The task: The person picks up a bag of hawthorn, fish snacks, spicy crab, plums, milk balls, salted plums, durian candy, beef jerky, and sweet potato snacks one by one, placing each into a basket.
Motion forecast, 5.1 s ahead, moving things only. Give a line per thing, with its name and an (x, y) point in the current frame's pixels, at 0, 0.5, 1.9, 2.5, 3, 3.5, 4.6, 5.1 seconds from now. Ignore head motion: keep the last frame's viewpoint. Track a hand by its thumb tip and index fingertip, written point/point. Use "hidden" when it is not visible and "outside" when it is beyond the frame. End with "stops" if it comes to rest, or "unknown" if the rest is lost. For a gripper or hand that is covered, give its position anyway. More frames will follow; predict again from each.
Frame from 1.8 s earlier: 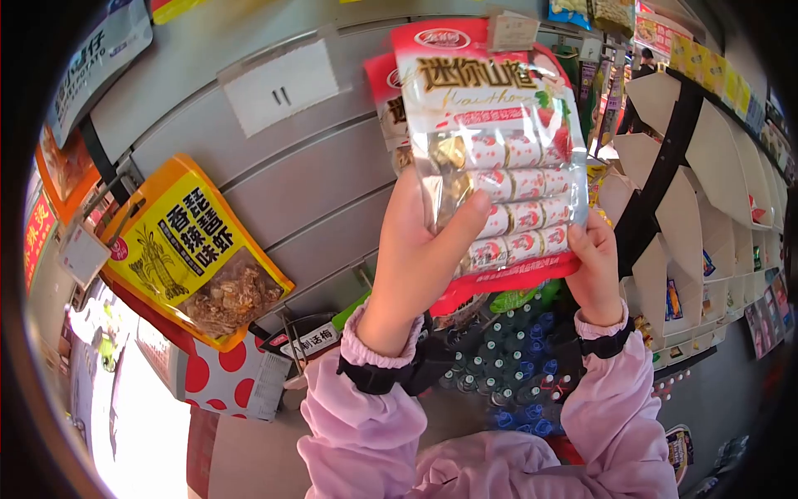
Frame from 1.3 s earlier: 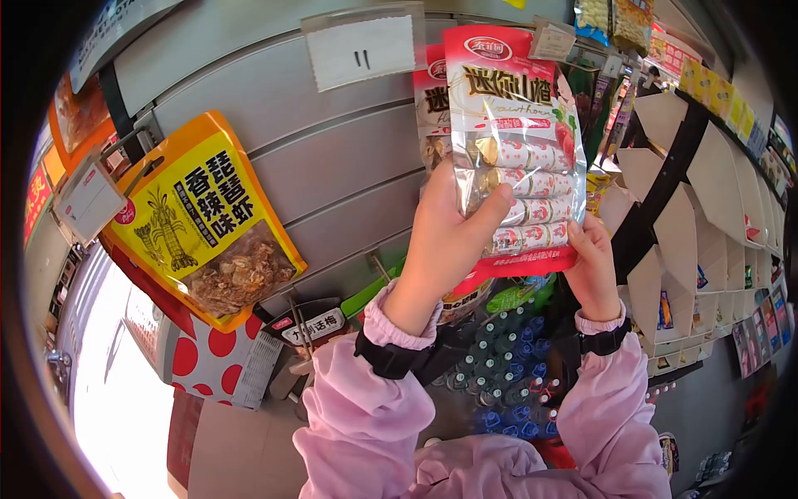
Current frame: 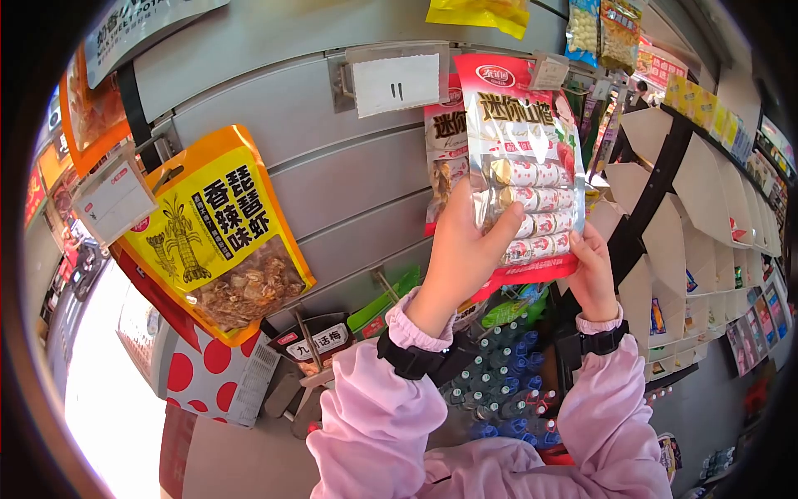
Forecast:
red and white hawthorn snack bag: (521, 172) (518, 178) (529, 190) (481, 162) stops
purple and white fish snack bag: hidden hidden (627, 480) (627, 480) (627, 480) (627, 480) (634, 490) (625, 462)
left hand: (517, 206)/(500, 182) (528, 215)/(511, 192) (545, 220)/(518, 190) (496, 221)/(477, 201) (498, 315)/(485, 290) (586, 449)/(593, 443) (633, 490)/(642, 474) (618, 484)/(621, 463)
right hand: (575, 231)/(560, 213) (575, 235)/(559, 222) (594, 233)/(575, 232) (547, 242)/(546, 225) (559, 423)/(555, 418) (627, 472)/(625, 469) (675, 481)/(676, 478) (675, 469)/(685, 459)

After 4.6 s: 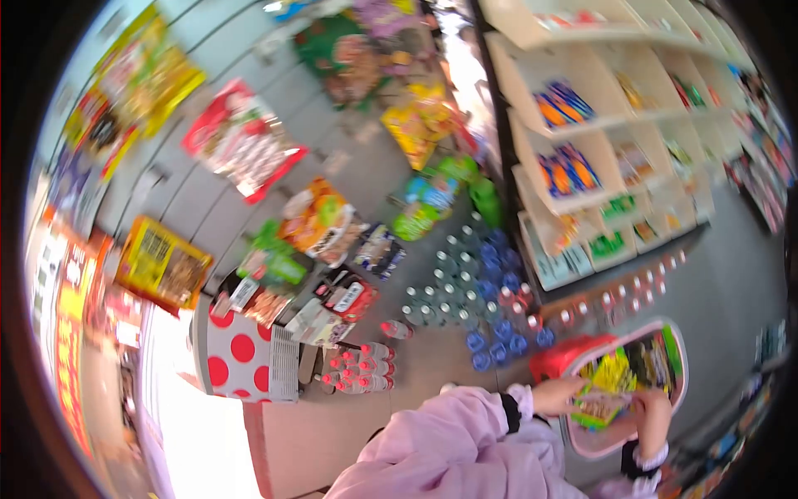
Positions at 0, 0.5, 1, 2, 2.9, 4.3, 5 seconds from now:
purple and white fish snack bag: (601, 404) (476, 371) (242, 303) (200, 229) (201, 222) (207, 206) (207, 206)
green and yellow spicy crab bag: (606, 373) (606, 373) (606, 373) (606, 373) (606, 373) (606, 373) (603, 390)
left hand: (575, 408)/(589, 384) (452, 396)/(459, 367) (233, 343)/(236, 327) (173, 267)/(182, 255) (172, 253)/(181, 240) (515, 389)/(520, 384) (593, 398)/(599, 393)
right hand: (637, 403)/(639, 399) (464, 396)/(449, 382) (279, 330)/(279, 291) (223, 244)/(224, 227) (218, 231)/(222, 220) (580, 408)/(580, 403) (614, 394)/(629, 393)

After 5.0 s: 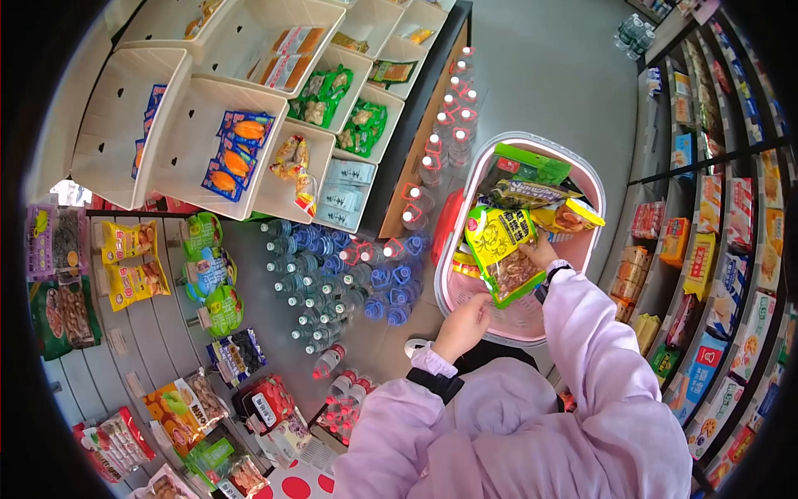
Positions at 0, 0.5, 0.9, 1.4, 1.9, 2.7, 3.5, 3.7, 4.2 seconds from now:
green and yellow spicy crab bag: (505, 252) (513, 254) (518, 253) (246, 461) outside outside outside outside outside
left hand: (488, 312)/(489, 298) (482, 309)/(484, 297) (465, 310)/(429, 265) (296, 485)/(278, 464) outside outside outside outside outside
right hand: (519, 246)/(535, 226) (541, 260)/(546, 262) (591, 278)/(591, 270) (305, 463)/(276, 432) outside outside outside outside outside

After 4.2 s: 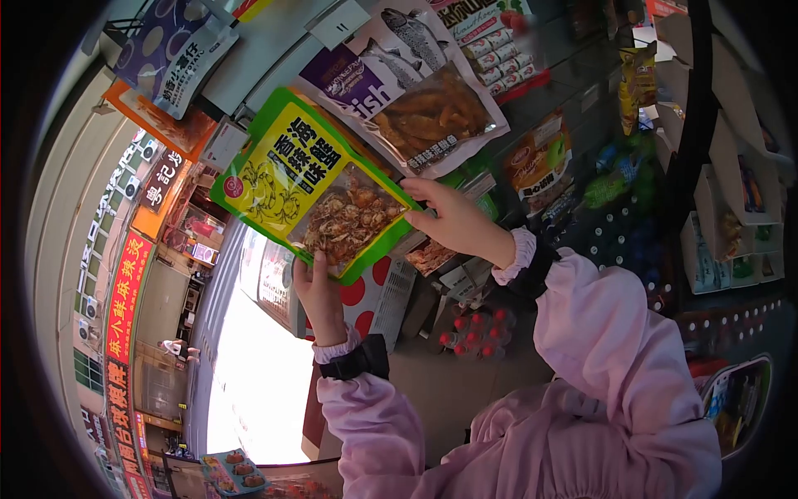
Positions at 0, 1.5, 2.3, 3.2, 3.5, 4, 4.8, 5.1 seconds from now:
dark blue Shangzhen plum bag: (748, 400) (748, 400) hidden (726, 330) (614, 271) (563, 295) (611, 310) (623, 309)
left hand: (317, 254)/(315, 242) (742, 392)/(750, 382) (749, 389)/(759, 369) (691, 347)/(697, 323) (615, 316)/(611, 292) (556, 322)/(554, 304) (608, 329)/(603, 313) (622, 331)/(617, 317)
right hand: (409, 214)/(407, 182) (742, 418)/(747, 412) unknown

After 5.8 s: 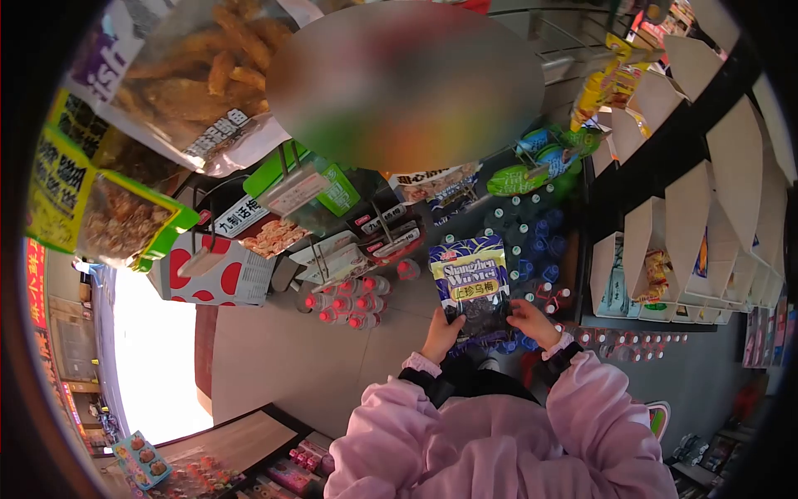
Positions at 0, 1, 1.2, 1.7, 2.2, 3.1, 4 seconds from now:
dark blue Shangzhen plum bag: (473, 291) (462, 242) (464, 239) (472, 239) (468, 232) (466, 204) (466, 204)
left hand: (463, 318)/(456, 303) (448, 266)/(438, 253) (451, 262)/(441, 247) (459, 262)/(448, 246) (458, 256)/(447, 243) (444, 265)/(439, 259) (604, 439)/(608, 437)
right hand: (508, 318)/(508, 303) (491, 274)/(490, 258) (493, 271)/(493, 253) (500, 269)/(500, 253) (495, 257)/(498, 241) (513, 341)/(510, 336) (596, 463)/(597, 456)

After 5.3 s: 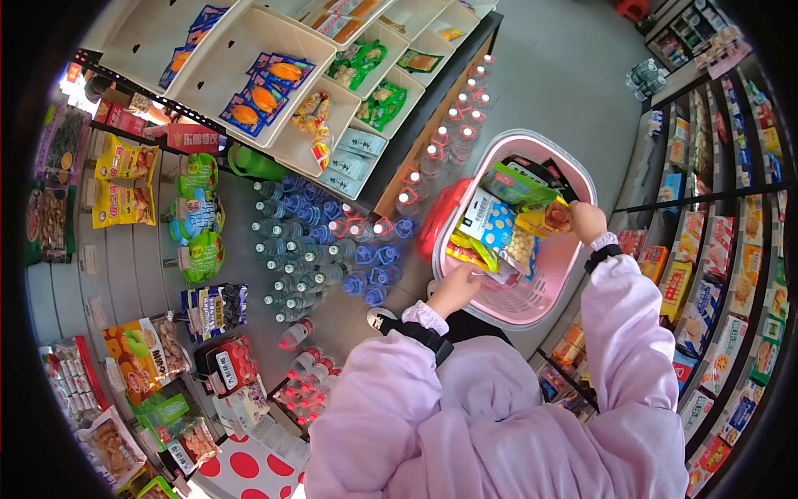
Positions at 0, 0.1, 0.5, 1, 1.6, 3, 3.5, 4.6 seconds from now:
small yellow snack bag with red lettering: (546, 218) (553, 222) (480, 240) (194, 382) (172, 425) (135, 364) (128, 308) (110, 288)
left hand: (476, 281)/(478, 273) (475, 282)/(478, 274) (439, 289)/(441, 275) (243, 371)/(236, 332) (209, 408)/(203, 389) (132, 357)/(135, 347) (122, 292)/(126, 288) (96, 280)/(104, 275)
right hand: (570, 212)/(576, 215) (585, 210)/(590, 212) (552, 236)/(542, 228) (295, 345)/(281, 338) (236, 400)/(237, 396) (215, 321)/(215, 322) (183, 286)/(186, 292) (159, 264)/(160, 269)

